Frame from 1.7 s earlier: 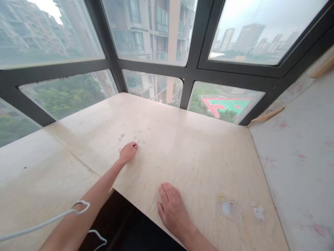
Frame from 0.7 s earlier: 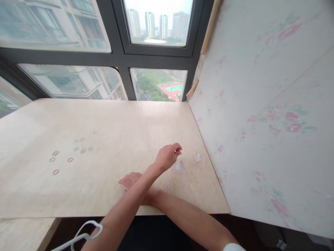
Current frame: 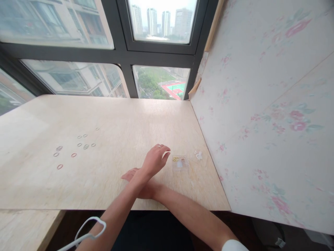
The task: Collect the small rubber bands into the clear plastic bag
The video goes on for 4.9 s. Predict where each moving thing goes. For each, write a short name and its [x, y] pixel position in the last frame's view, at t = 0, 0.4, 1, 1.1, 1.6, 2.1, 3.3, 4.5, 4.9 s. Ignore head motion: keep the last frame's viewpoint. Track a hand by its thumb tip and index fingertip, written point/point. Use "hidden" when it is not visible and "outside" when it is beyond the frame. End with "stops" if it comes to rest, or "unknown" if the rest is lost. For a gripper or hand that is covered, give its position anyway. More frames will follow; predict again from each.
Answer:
green rubber band: [93, 145] [93, 145] [93, 145] [93, 145] [93, 145] [94, 149] [174, 157] hidden hidden
left hand: [168, 152]/[171, 153] [141, 167]/[143, 172] [109, 189]/[112, 189] [109, 191]/[111, 191] [109, 197]/[109, 197] [109, 196]/[111, 195] [121, 198]/[123, 189] [81, 153]/[85, 149] [84, 151]/[87, 152]
right hand: [128, 187]/[120, 182] [131, 181]/[124, 178] [126, 176]/[123, 172] [123, 171]/[121, 167] [92, 149]/[91, 147] [97, 152]/[95, 153] [175, 159]/[174, 160] [162, 186]/[163, 186] [161, 186]/[163, 186]

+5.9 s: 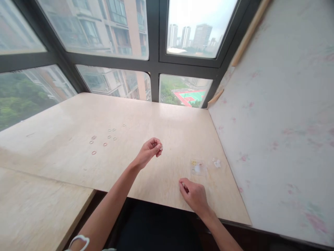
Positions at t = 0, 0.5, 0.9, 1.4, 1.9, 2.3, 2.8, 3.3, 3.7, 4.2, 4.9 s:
green rubber band: [161, 149] [196, 163] [194, 169] [194, 169] hidden hidden hidden hidden hidden hidden hidden
green rubber band: [115, 139] [115, 139] [115, 139] [115, 139] [115, 139] [115, 139] [120, 147] [148, 157] [186, 166] [195, 166] hidden
left hand: [163, 145]/[159, 146] [196, 163]/[197, 162] [185, 158]/[186, 161] [155, 187]/[154, 195] [143, 183]/[142, 192] [145, 188]/[145, 193] [143, 189]/[143, 193] [143, 190]/[143, 193] [146, 190]/[146, 193] [146, 191]/[145, 194] [142, 165]/[143, 168]
right hand: [182, 183]/[179, 185] [183, 184]/[180, 183] [183, 183]/[180, 183] [179, 181]/[178, 180] [131, 153]/[130, 153] [116, 146]/[114, 141] [123, 149]/[122, 149] [146, 160]/[148, 158] [186, 170]/[187, 169] [196, 166]/[195, 167] [180, 177]/[178, 179]

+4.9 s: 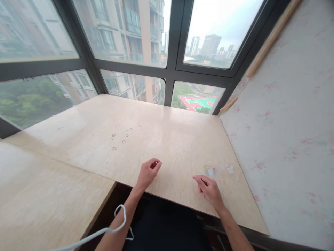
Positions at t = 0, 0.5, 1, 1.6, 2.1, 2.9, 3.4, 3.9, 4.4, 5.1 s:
green rubber band: [127, 135] [127, 135] [127, 136] [141, 134] [191, 157] [210, 170] hidden hidden hidden hidden
pale blue rubber band: [131, 129] [131, 129] [131, 129] [131, 129] [131, 129] [131, 129] [131, 129] [131, 129] [131, 129] [140, 135]
left hand: [161, 162]/[160, 165] [123, 136]/[124, 136] [127, 138]/[127, 137] [140, 136]/[140, 137] [189, 156]/[191, 157] [206, 165]/[206, 167] [174, 174]/[173, 179] [171, 191]/[170, 193] [173, 198]/[168, 196] [171, 199]/[167, 196]
right hand: [196, 177]/[192, 179] [196, 181]/[193, 183] [196, 180]/[193, 183] [196, 180]/[193, 183] [199, 178]/[194, 183] [200, 178]/[197, 185] [195, 178]/[193, 185] [150, 143]/[149, 143] [131, 132]/[129, 129] [141, 139]/[141, 138]

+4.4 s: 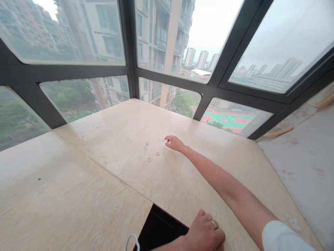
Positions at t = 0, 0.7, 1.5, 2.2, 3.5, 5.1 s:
pale blue rubber band: [163, 140] [174, 149] [226, 174] [271, 213] hidden hidden
left hand: [222, 244]/[215, 239] [222, 246]/[217, 241] [224, 238]/[222, 242] [226, 238]/[225, 242] [204, 191]/[203, 196] [160, 141]/[160, 141]
right hand: [167, 143]/[164, 140] [176, 154]/[177, 153] [229, 176]/[227, 178] [274, 214]/[273, 218] [262, 227]/[247, 233] unknown

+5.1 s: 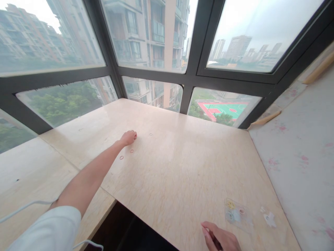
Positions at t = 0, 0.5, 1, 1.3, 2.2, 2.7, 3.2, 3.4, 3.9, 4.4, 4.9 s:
pale blue rubber band: [136, 137] [154, 134] [198, 159] [226, 187] hidden hidden hidden hidden hidden hidden hidden
pale blue rubber band: [151, 134] [151, 134] [151, 134] [151, 134] [151, 134] [151, 134] [151, 134] [151, 134] [151, 136] [155, 149] [185, 170]
left hand: [136, 139]/[135, 139] [154, 133]/[152, 134] [199, 159]/[197, 158] [226, 189]/[227, 189] [211, 195]/[212, 194] [175, 205]/[174, 210] [154, 229]/[157, 230] [154, 234]/[156, 233] [164, 230]/[161, 232] [159, 231]/[159, 234] [160, 225]/[161, 232]

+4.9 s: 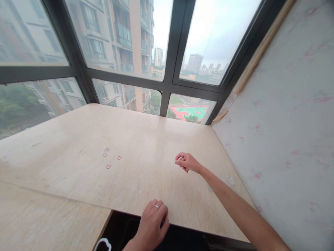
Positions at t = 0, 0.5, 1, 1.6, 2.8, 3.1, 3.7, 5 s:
pale blue rubber band: [176, 162] [219, 182] hidden hidden hidden hidden hidden hidden
red rubber band: [108, 167] [108, 167] [108, 167] [108, 167] [109, 168] [120, 163] [210, 172] [222, 186]
left hand: [164, 215]/[166, 219] [170, 211]/[168, 215] [174, 208]/[171, 212] [153, 184]/[152, 188] [110, 168]/[110, 170] [120, 166]/[120, 168] [206, 170]/[207, 173] [188, 205]/[189, 212]
right hand: [175, 162]/[177, 162] [222, 183]/[219, 184] [222, 184]/[218, 182] [223, 202]/[220, 202] [225, 204]/[226, 203] [224, 204]/[226, 203] [226, 202]/[227, 203] [223, 203]/[224, 204]

